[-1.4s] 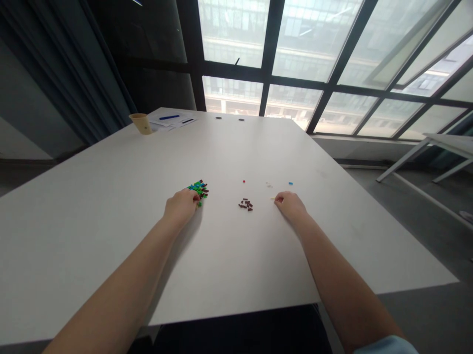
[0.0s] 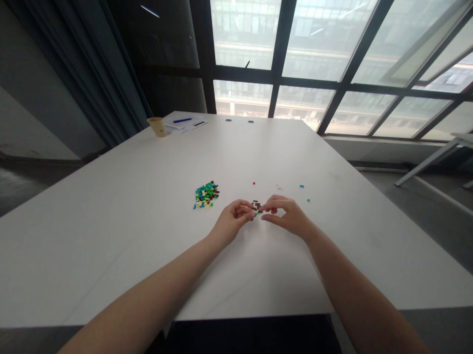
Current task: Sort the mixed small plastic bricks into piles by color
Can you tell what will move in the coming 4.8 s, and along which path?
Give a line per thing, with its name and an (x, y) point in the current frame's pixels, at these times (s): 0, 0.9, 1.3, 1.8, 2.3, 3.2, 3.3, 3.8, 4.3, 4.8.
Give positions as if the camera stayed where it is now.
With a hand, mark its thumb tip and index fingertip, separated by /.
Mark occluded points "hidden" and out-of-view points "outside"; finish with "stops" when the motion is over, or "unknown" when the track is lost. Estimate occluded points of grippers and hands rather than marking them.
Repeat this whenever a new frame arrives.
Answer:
small green brick: (258, 211) (315, 206) stops
small green brick: hidden hidden hidden (210, 203) (217, 201) (253, 212) (253, 212) (253, 214) (312, 204) (311, 205)
left hand: (259, 214)/(253, 209) (236, 199)/(232, 197) (211, 191)/(212, 189) (212, 206)/(214, 206) (223, 201)/(223, 202) (253, 215)/(254, 214) (253, 215)/(253, 215) (253, 217)/(251, 216) (248, 210)/(245, 210) (216, 191)/(216, 193)
right hand: (263, 217)/(259, 211) (317, 205)/(317, 204) (313, 194)/(316, 196) (306, 191)/(308, 198) (297, 192)/(300, 200) (264, 212)/(260, 211) (261, 214)/(258, 213) (257, 216)/(255, 218) (315, 205)/(316, 205) (312, 188)/(315, 195)

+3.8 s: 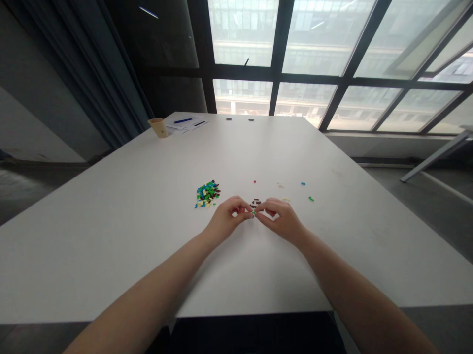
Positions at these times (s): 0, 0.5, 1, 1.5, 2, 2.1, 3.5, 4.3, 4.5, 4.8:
small green brick: (253, 211) (314, 201) stops
tiny light green brick: (214, 205) (214, 205) (214, 205) (215, 205) (245, 205) (249, 207) (255, 213) (277, 205) (275, 206) (255, 210)
left hand: (253, 215)/(251, 214) (249, 207)/(245, 207) (217, 190)/(217, 192) (214, 205)/(216, 206) (244, 204)/(246, 203) (247, 206)/(248, 205) (254, 213)/(253, 214) (250, 212)/(253, 214) (251, 213)/(253, 214) (256, 214)/(256, 215)
right hand: (258, 213)/(255, 215) (316, 202)/(317, 201) (312, 185)/(315, 191) (291, 193)/(302, 202) (278, 199)/(290, 207) (275, 200)/(286, 208) (258, 213)/(256, 215) (278, 204)/(274, 205) (276, 204)/(272, 206) (259, 212)/(255, 212)

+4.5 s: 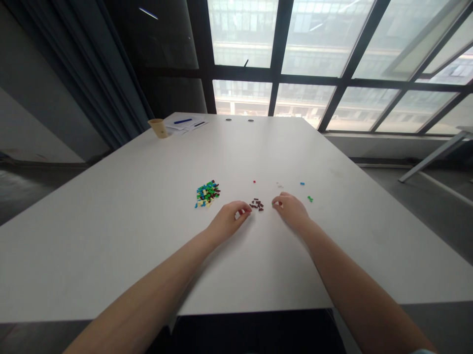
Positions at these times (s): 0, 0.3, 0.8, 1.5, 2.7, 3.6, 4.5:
tiny light green brick: (274, 206) (255, 210) (255, 208) (309, 196) (309, 200) (304, 201) (307, 202)
left hand: (250, 213)/(253, 214) (256, 214)/(255, 215) (255, 209)/(255, 210) (253, 208)/(253, 209) (223, 187)/(221, 187) stops
right hand: (275, 204)/(271, 206) (258, 212)/(254, 212) (260, 212)/(257, 206) (310, 197)/(309, 194) (312, 202)/(309, 199) stops

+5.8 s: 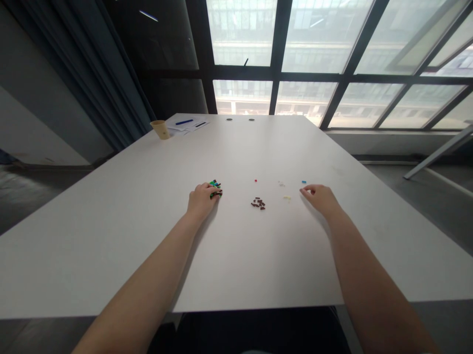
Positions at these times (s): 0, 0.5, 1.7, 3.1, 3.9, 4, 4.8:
small green brick: (217, 194) (230, 192) (283, 189) hidden hidden hidden (307, 193)
pale yellow brick: hidden hidden hidden (222, 200) (232, 200) (232, 197) (251, 202)
left hand: (218, 196)/(221, 192) (229, 192)/(230, 192) (251, 206)/(247, 193) (224, 199)/(227, 199) (229, 200)/(231, 201) (231, 198)/(233, 198) (250, 205)/(251, 204)
right hand: (302, 190)/(302, 192) (299, 188)/(299, 192) (286, 191)/(284, 190) (303, 184)/(304, 188) (290, 189)/(291, 193) (289, 189)/(290, 193) (269, 200)/(266, 203)

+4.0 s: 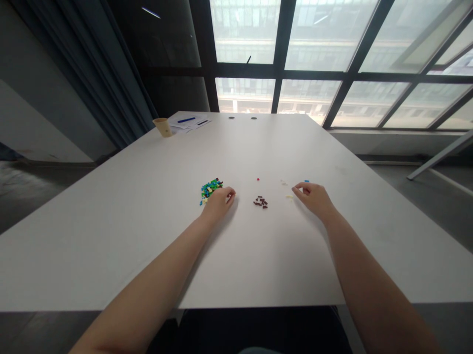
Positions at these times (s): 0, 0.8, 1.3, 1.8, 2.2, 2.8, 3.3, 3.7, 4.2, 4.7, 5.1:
pale yellow brick: (235, 196) (254, 201) (258, 205) (295, 201) (293, 200) hidden hidden hidden hidden (291, 201) (291, 201)
small green brick: hidden hidden hidden hidden hidden (222, 194) (246, 194) (254, 199) (258, 205) (320, 197) (318, 197)
left hand: (234, 197)/(236, 197) (254, 204)/(255, 203) (255, 206)/(257, 207) (241, 197)/(243, 192) (228, 189)/(231, 185) (223, 193)/(227, 195) (245, 193)/(244, 193) (251, 200)/(251, 201) (257, 205)/(260, 210) (250, 198)/(250, 199) (242, 191)/(243, 193)
right hand: (294, 189)/(294, 193) (273, 200)/(270, 202) (261, 207)/(257, 207) (297, 200)/(296, 200) (296, 197)/(296, 198) (289, 192)/(289, 197) (285, 193)/(285, 198) (278, 195)/(272, 194) (260, 209)/(255, 209) (322, 197)/(324, 197) (321, 199)/(322, 198)

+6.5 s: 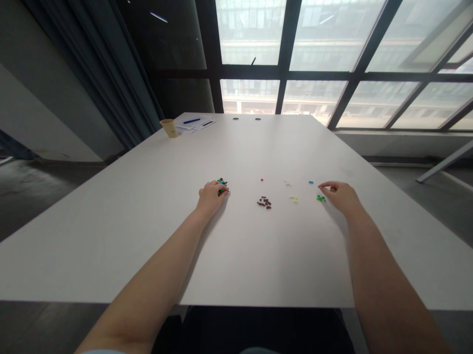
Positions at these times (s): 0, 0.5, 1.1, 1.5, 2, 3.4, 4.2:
small brown brick: (225, 192) (258, 202) (264, 204) (265, 205) (272, 203) (272, 203) hidden
long brown brick: hidden (228, 191) (228, 191) (228, 191) hidden (256, 198) (262, 205)
left hand: (228, 192)/(229, 192) (259, 204)/(256, 204) (265, 206)/(262, 207) (264, 206)/(263, 207) (240, 185)/(242, 188) (255, 201)/(257, 197) (258, 209)/(258, 204)
right hand: (322, 189)/(319, 189) (300, 190)/(296, 190) (275, 204)/(270, 200) (268, 207)/(264, 206) (275, 201)/(271, 203) (285, 195)/(280, 195) (272, 206)/(267, 201)

